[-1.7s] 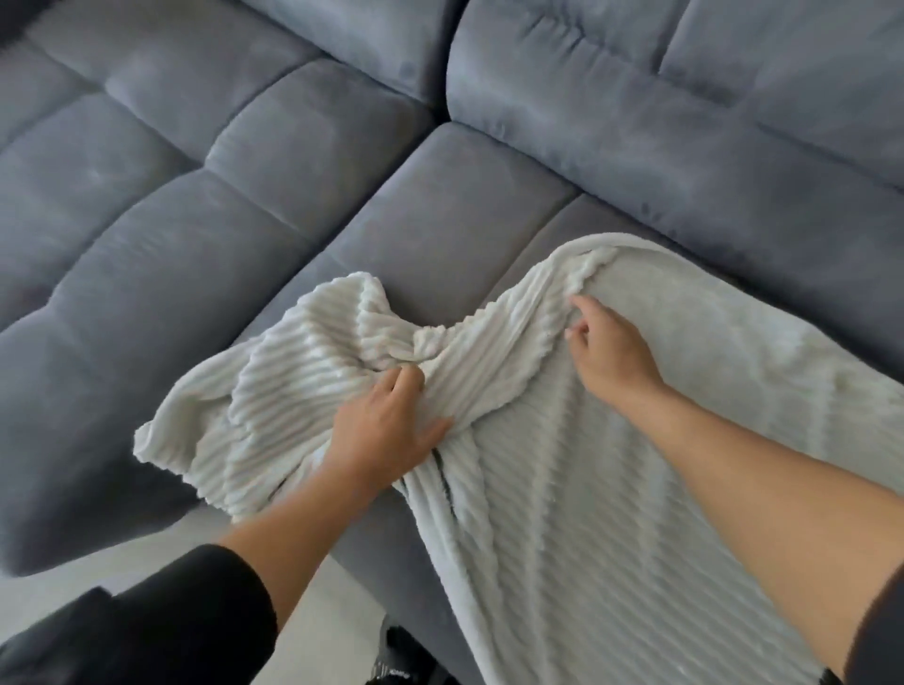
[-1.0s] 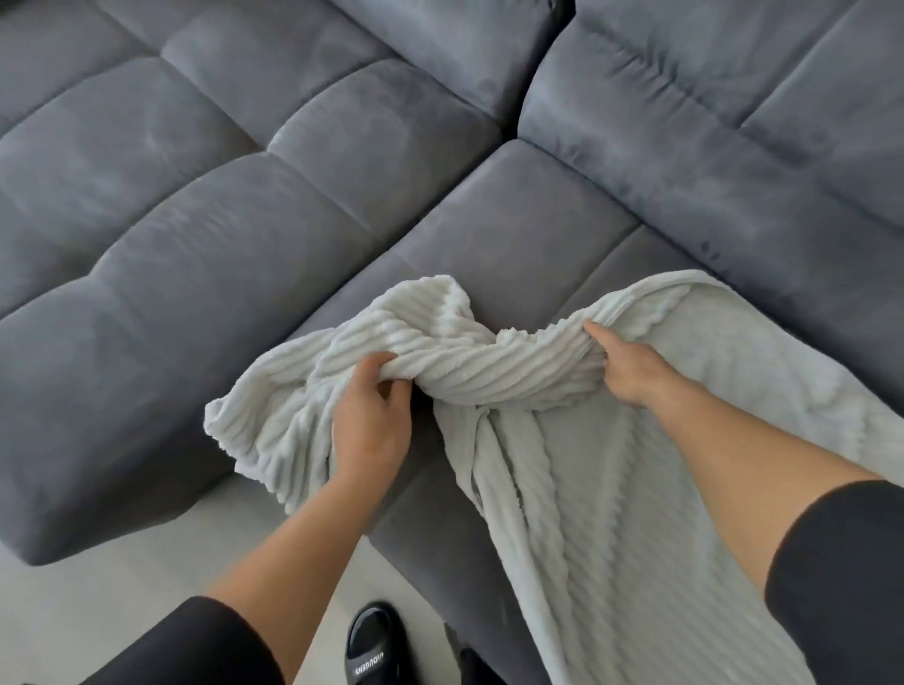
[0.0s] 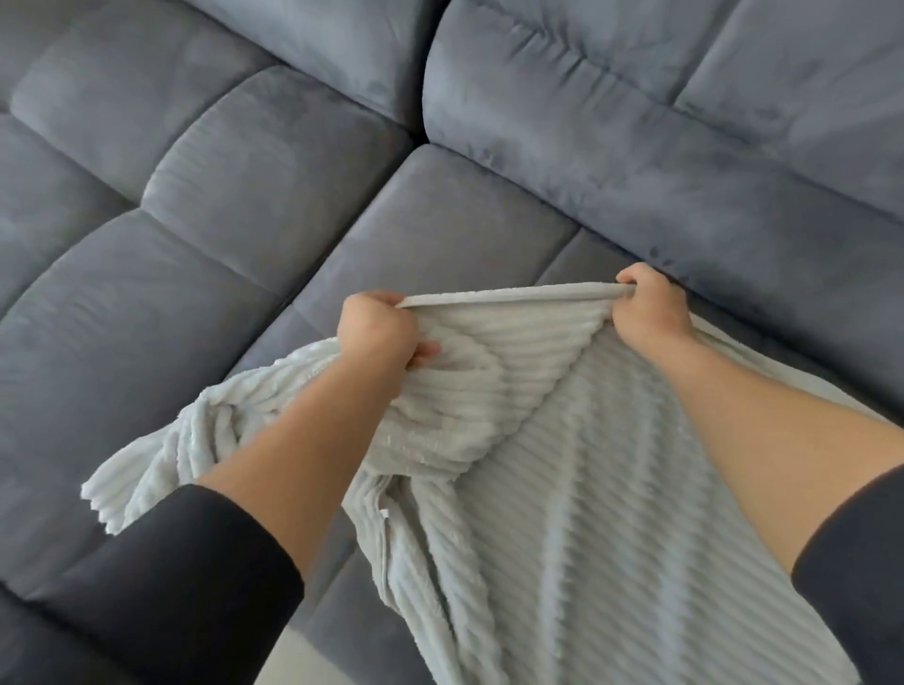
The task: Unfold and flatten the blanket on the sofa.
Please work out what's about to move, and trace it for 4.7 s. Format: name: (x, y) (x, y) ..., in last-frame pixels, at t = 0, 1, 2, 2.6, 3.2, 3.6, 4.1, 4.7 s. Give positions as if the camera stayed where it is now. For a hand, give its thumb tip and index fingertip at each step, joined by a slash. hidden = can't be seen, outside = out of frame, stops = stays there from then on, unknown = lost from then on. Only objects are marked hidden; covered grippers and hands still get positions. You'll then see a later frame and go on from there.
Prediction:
light gray ribbed blanket: (579, 494) (546, 417) (382, 359) (368, 366) (377, 332) (366, 326) (356, 303) (284, 273)
left hand: (398, 314)/(412, 298) (438, 187)/(430, 180) (257, 232)/(264, 230) (209, 220)/(221, 225) (198, 139)/(212, 108) (223, 124)/(246, 111) (229, 113)/(219, 97) (184, 190)/(161, 190)
right hand: (630, 301)/(614, 287) (635, 270)/(634, 262) (417, 191)/(410, 189) (422, 208)/(412, 209) (425, 179)/(424, 170) (436, 183)/(436, 171) (432, 172)/(440, 156) (298, 118)/(300, 125)

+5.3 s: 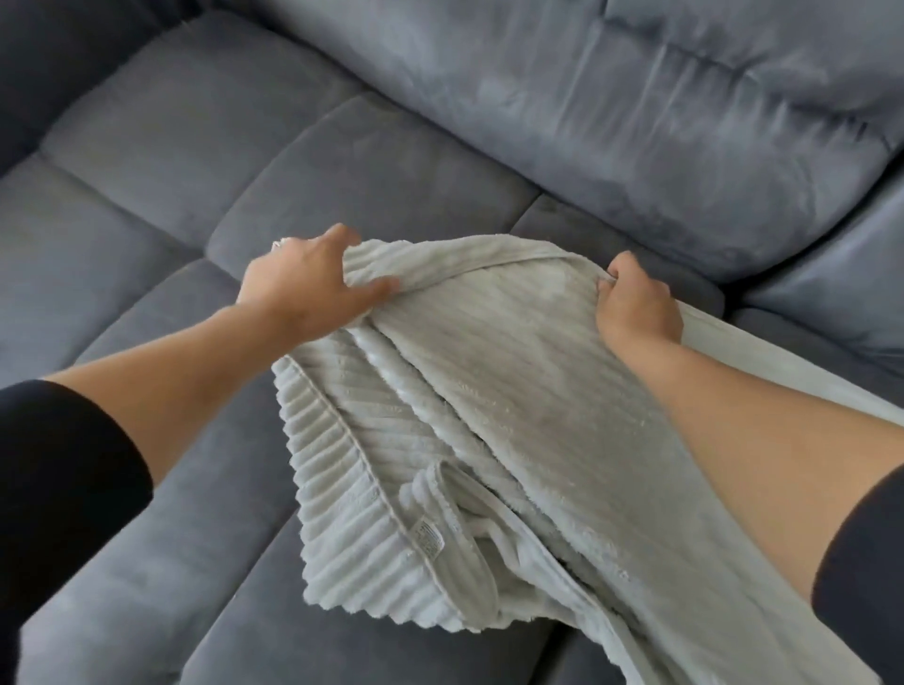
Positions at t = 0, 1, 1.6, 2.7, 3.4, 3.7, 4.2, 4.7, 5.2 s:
light gray ribbed blanket: (664, 523) (586, 461) (525, 389) (568, 515) (708, 601) outside outside outside (348, 560)
left hand: (395, 283)/(357, 247) (309, 331)/(282, 331) (251, 284)/(252, 315) (242, 508)/(233, 485) outside outside outside outside (200, 636)/(199, 652)
right hand: (609, 277)/(612, 282) (518, 245)/(510, 225) (366, 143)/(349, 141) (329, 366)/(338, 361) (415, 605)/(411, 558) (347, 666)/(334, 617) outside outside/(180, 672) (214, 431)/(246, 458)

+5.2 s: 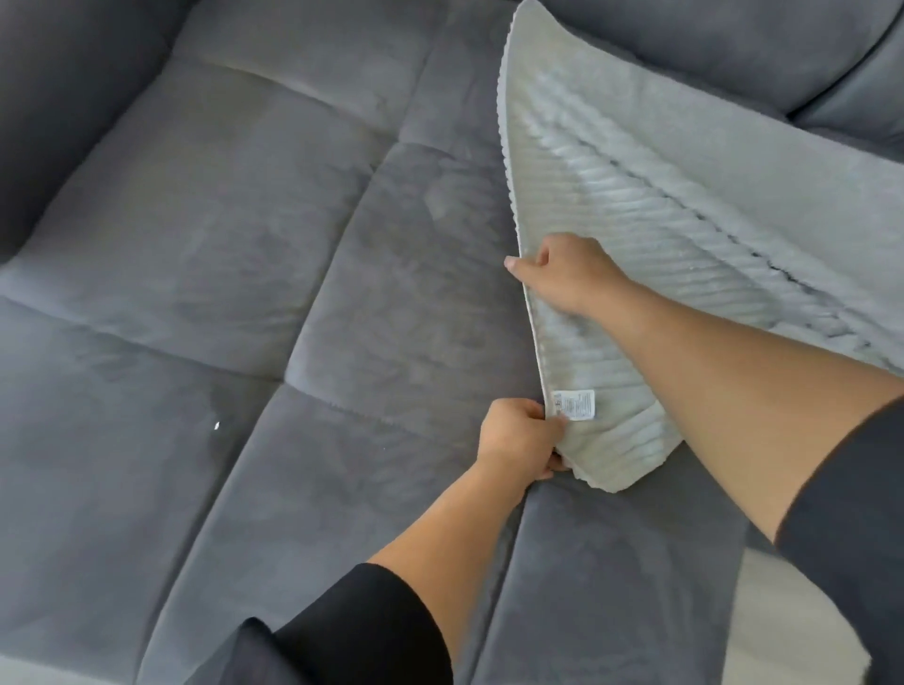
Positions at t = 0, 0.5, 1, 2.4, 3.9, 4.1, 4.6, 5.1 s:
light gray ribbed blanket: (763, 247) (749, 218) (693, 242) (758, 348) (753, 375) (757, 378) (868, 394) (902, 408)
left hand: (561, 419)/(562, 432) (465, 392)/(481, 392) (391, 401)/(404, 402) (353, 485)/(360, 492) (354, 506)/(347, 548) (353, 497)/(345, 530) (553, 562)/(551, 582) (568, 568)/(557, 584)
right hand: (512, 261)/(544, 278) (503, 237)/(497, 256) (444, 245)/(447, 258) (470, 538)/(461, 539) (465, 551)/(460, 550) (451, 556)/(449, 546) (705, 598)/(700, 610) (725, 595)/(733, 610)

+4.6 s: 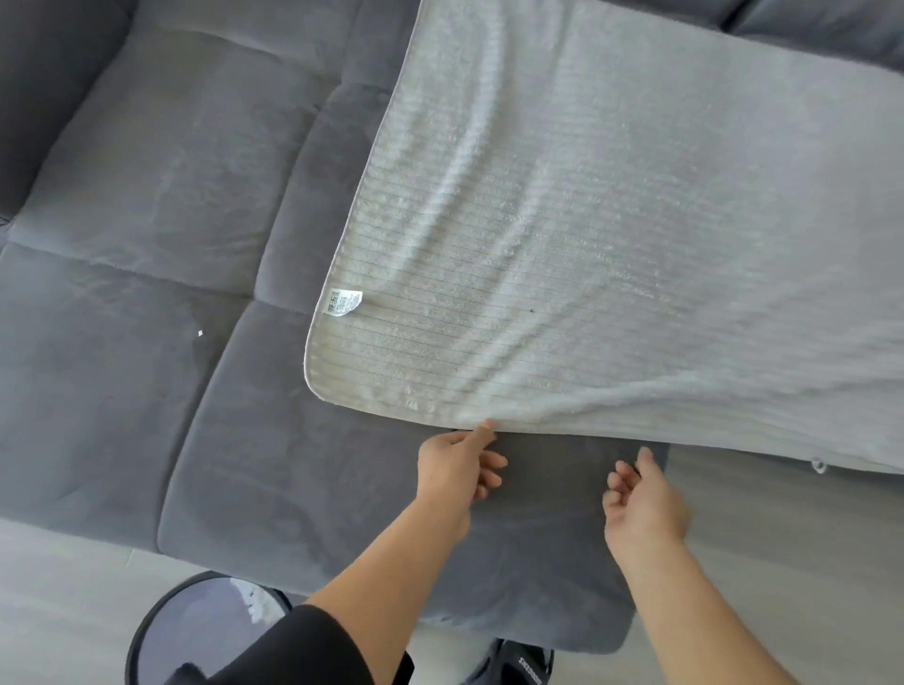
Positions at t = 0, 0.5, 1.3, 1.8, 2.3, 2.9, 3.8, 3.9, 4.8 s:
light gray ribbed blanket: (734, 240) (773, 253) (815, 244) (867, 249) (874, 276) (859, 283) outside outside outside
left hand: (491, 423)/(493, 444) (506, 430)/(501, 448) (544, 442)/(542, 463) (693, 451)/(612, 379) (820, 480)/(800, 509) (785, 485)/(765, 492) outside outside outside
right hand: (632, 452)/(627, 461) (652, 451)/(657, 461) (655, 463)/(662, 472) (800, 461)/(801, 466) (842, 475)/(869, 496) outside outside outside outside

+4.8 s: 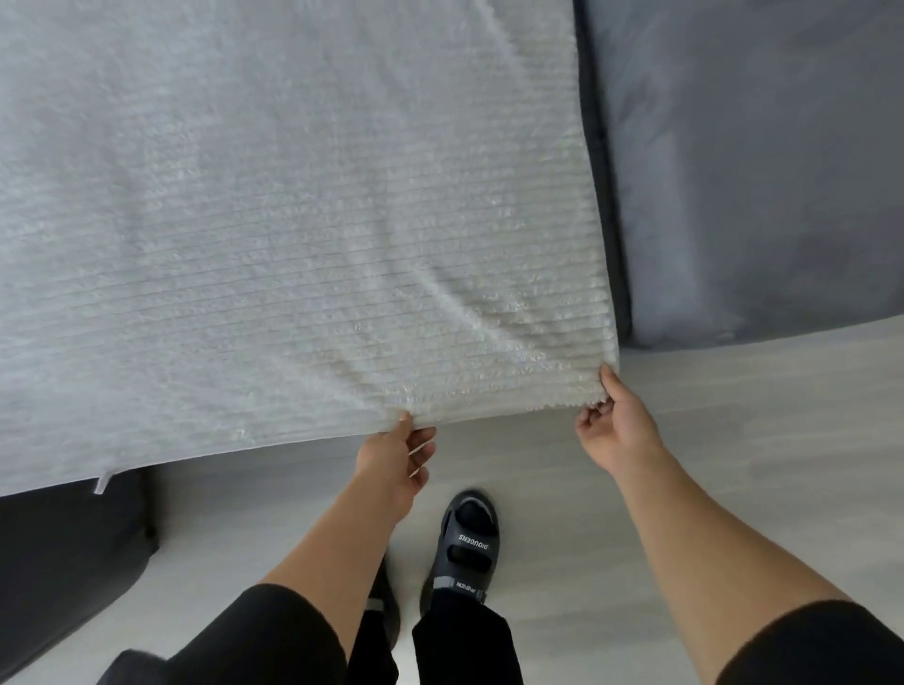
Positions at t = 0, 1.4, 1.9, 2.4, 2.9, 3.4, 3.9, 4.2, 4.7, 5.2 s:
light gray ribbed blanket: (198, 191) (300, 141) (315, 111) (328, 127) (310, 26) outside (416, 11) (386, 22) (264, 89) (209, 132)
left hand: (413, 416)/(422, 425) outside outside outside (547, 79)/(560, 80) (592, 132)/(613, 147) (604, 150)/(596, 143) (590, 158)/(592, 148) (557, 218)/(560, 167) (505, 218)/(507, 160)
right hand: (591, 364)/(593, 369) outside outside outside (562, 263)/(579, 242) (582, 341)/(583, 351) (621, 351)/(613, 358) (634, 350)/(628, 349) (615, 329)/(619, 336) (571, 97)/(593, 78)

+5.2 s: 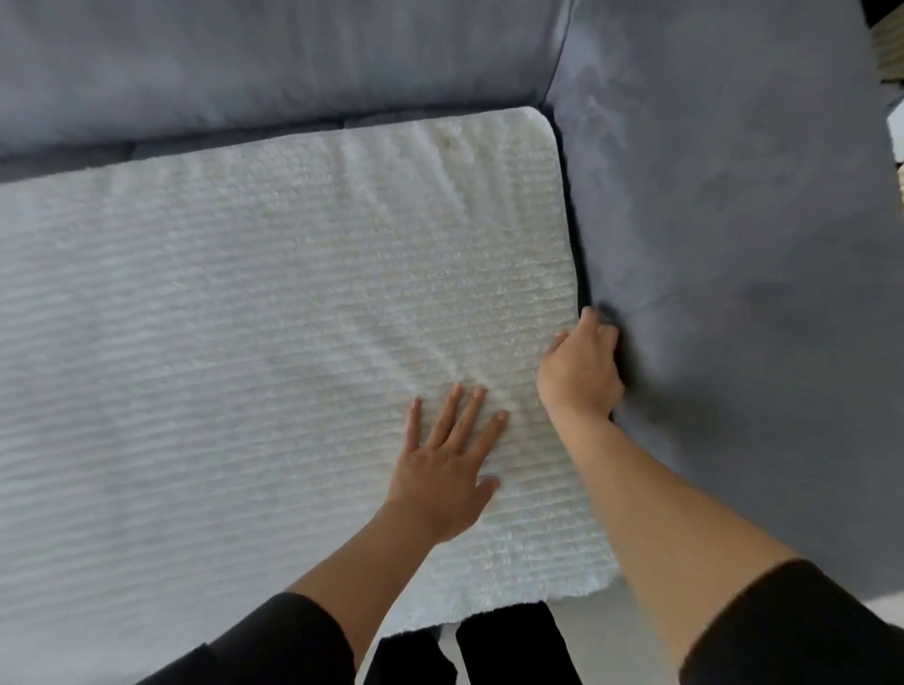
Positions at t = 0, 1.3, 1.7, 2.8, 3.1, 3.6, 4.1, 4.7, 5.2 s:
light gray ribbed blanket: (191, 410) (187, 412) (188, 408) (124, 374) (163, 370) (120, 368) (140, 358) (67, 401) (82, 420)
left hand: (500, 472)/(501, 407) (444, 479)/(437, 414) (452, 470)/(445, 411) (299, 259)/(254, 218) (128, 165)/(128, 158) (83, 169)/(70, 182) (104, 146)/(108, 155) (29, 229)/(6, 196) outside
right hand: (565, 338)/(586, 314) (573, 315)/(562, 294) (437, 285)/(453, 230) (362, 172)/(401, 131) (342, 136)/(342, 139) (338, 134)/(347, 160) (349, 126)/(342, 124) (163, 211)/(194, 157) (131, 310)/(152, 238)

